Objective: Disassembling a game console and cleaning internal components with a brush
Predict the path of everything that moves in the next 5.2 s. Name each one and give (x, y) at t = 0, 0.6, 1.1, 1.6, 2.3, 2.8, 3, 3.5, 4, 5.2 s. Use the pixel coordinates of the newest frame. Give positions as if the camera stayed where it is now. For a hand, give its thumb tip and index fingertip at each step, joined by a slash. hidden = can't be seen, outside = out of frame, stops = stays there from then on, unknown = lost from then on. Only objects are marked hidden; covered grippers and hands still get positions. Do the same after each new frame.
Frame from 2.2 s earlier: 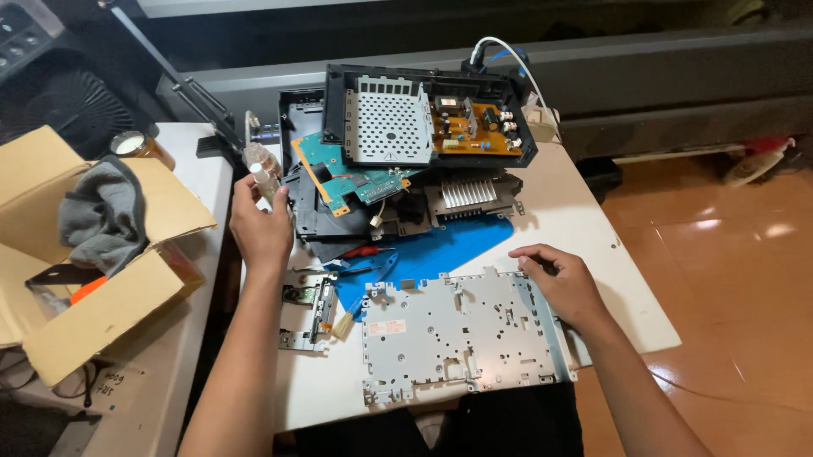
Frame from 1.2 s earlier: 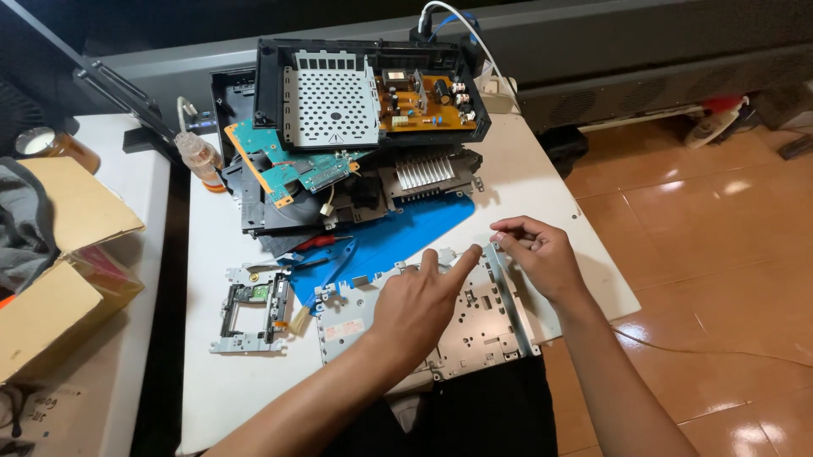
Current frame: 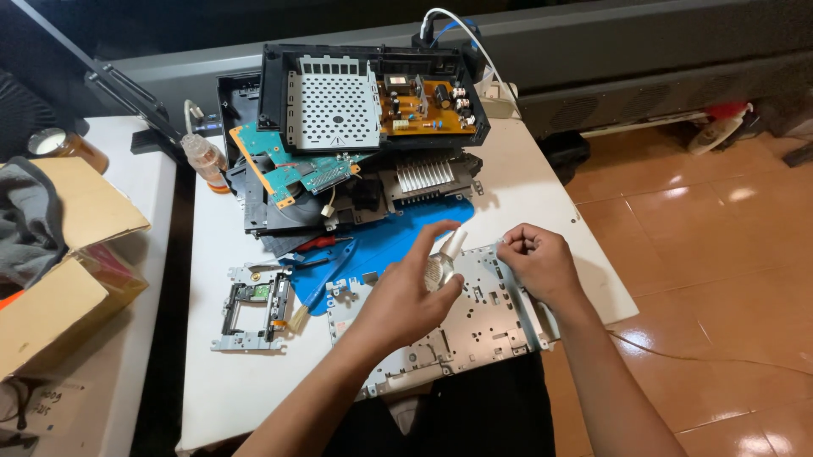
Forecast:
small clear spray bottle with white nozzle: (440, 267) (411, 288) (311, 330) (292, 310) (438, 284) hidden hidden hidden hidden hidden
large perforated metal shield plate: (452, 317) (449, 316) (437, 315) (422, 304) (425, 295) stops
left hand: (459, 289)/(460, 226) (429, 305)/(434, 233) (332, 330)/(332, 317) (315, 312)/(309, 312) (449, 302)/(464, 261) (415, 273)/(452, 223) (417, 277)/(450, 230) (427, 315)/(471, 265) (415, 347)/(457, 297) (386, 282)/(405, 228)
right hand: (496, 250)/(501, 250) (512, 237)/(512, 244) (507, 236)/(506, 244) (489, 230)/(487, 237) (462, 260)/(449, 251) (541, 225)/(527, 227) (564, 227)/(550, 225) (577, 223)/(562, 230) (574, 225)/(561, 230) (568, 226)/(556, 225)

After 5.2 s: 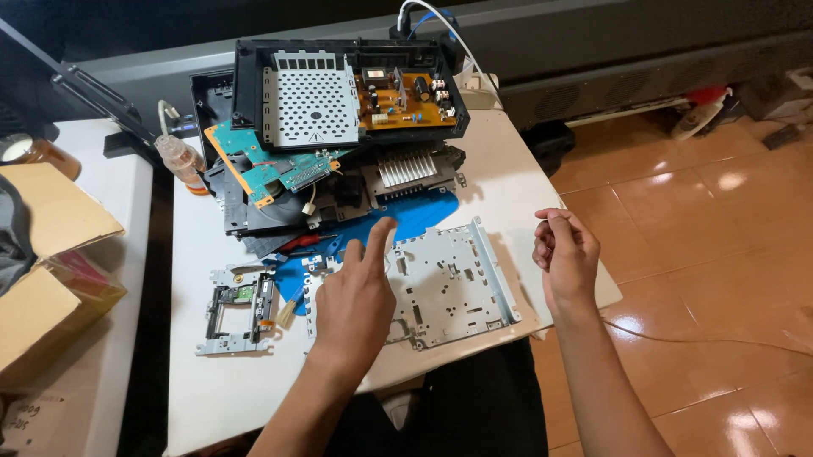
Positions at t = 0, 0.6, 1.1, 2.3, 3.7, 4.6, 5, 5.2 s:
small clear spray bottle with white nozzle: hidden hidden hidden hidden (170, 251) (186, 244) stops
blue-handled cleaning brush: (300, 292) (300, 292) (300, 292) (300, 292) (300, 292) (300, 292) (299, 287) (288, 267)
left hand: (369, 278)/(386, 223) (340, 287)/(360, 235) (331, 328)/(354, 268) (272, 339)/(291, 269) (194, 243)/(160, 221) (297, 288)/(295, 272) (306, 298)/(311, 275) (284, 304)/(287, 267)
right hand: (550, 216)/(538, 215) (525, 223)/(511, 225) (520, 223)/(506, 230) (483, 251)/(487, 233) (493, 249)/(495, 217) stops

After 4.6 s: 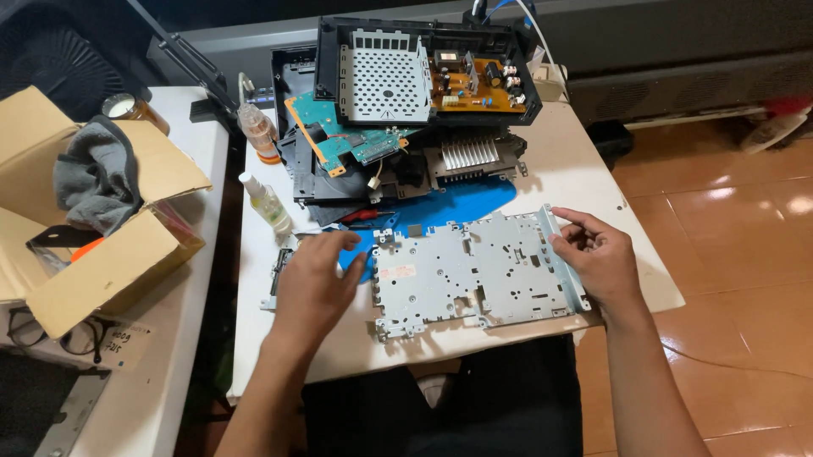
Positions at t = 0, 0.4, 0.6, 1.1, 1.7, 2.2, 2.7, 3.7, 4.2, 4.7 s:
blue-handled cleaning brush: (366, 254) (367, 253) (363, 232) (375, 245) (353, 246) (365, 260) (354, 259) (368, 261) (356, 256) (359, 265)
left hand: (358, 257)/(358, 242) (363, 269)/(369, 248) (345, 271)/(351, 237) (387, 247)/(387, 246) (358, 242)/(360, 248) (376, 262)/(376, 263) (370, 258)/(370, 262) (382, 259)/(387, 256) (364, 246)/(369, 254) (367, 257)/(370, 269)

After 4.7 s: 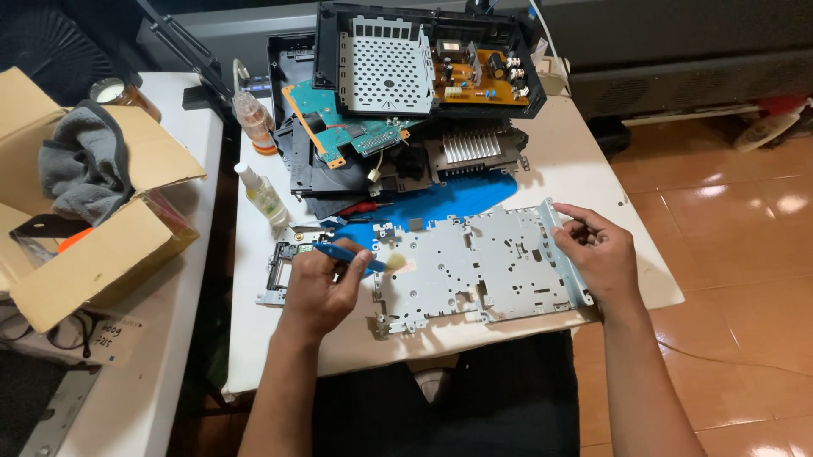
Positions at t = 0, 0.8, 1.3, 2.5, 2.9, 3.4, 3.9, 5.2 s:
blue-handled cleaning brush: (360, 259) (350, 255) (347, 261) (354, 273) (371, 276) (372, 267) (373, 276) (405, 275)
left hand: (366, 251)/(369, 263) (361, 248)/(366, 264) (352, 249)/(356, 270) (369, 257)/(373, 287) (383, 268)/(382, 298) (385, 256)/(385, 278) (385, 267)/(385, 284) (420, 265)/(424, 277)

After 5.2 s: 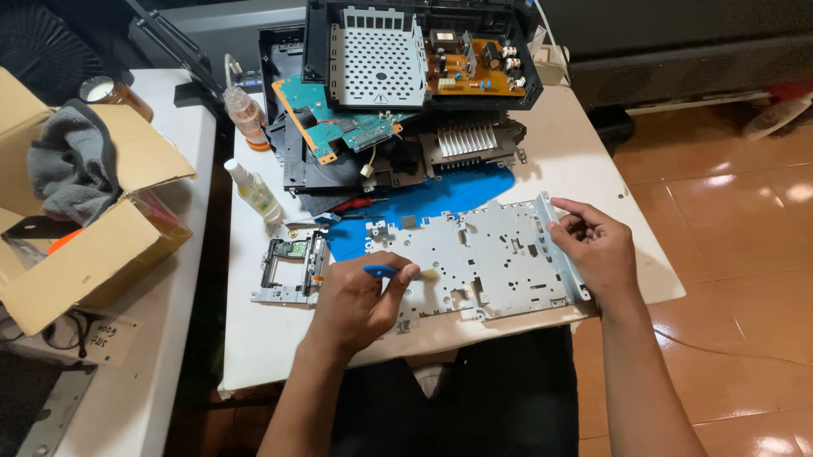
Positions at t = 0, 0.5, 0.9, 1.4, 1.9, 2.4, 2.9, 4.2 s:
blue-handled cleaning brush: (398, 273) (405, 282) (406, 297) (419, 303) (438, 304) (422, 269) (423, 241) (405, 232)
left hand: (412, 262)/(417, 275) (420, 274)/(423, 289) (419, 297)/(419, 293) (430, 311)/(427, 312) (452, 305)/(450, 305) (425, 272)/(428, 271) (425, 246)/(428, 248) (414, 227)/(407, 236)

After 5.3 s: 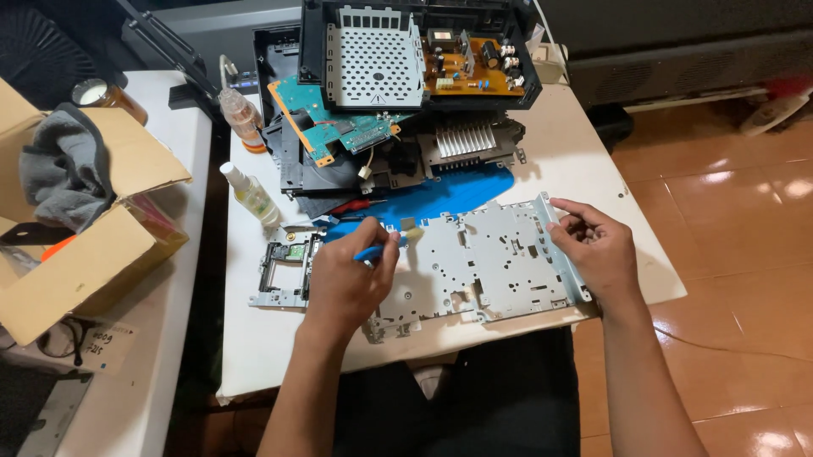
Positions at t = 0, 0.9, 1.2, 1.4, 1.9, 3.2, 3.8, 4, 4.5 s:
blue-handled cleaning brush: (387, 246) (399, 257) (406, 259) (408, 264) (422, 263) (426, 283) (420, 256) (402, 247) (418, 286)
left hand: (393, 236)/(389, 252) (409, 243)/(401, 271) (419, 244)/(409, 268) (420, 240)/(409, 274) (433, 256)/(424, 278) (434, 288)/(432, 288) (431, 260)/(430, 258) (406, 247)/(403, 253) (426, 285)/(421, 293)

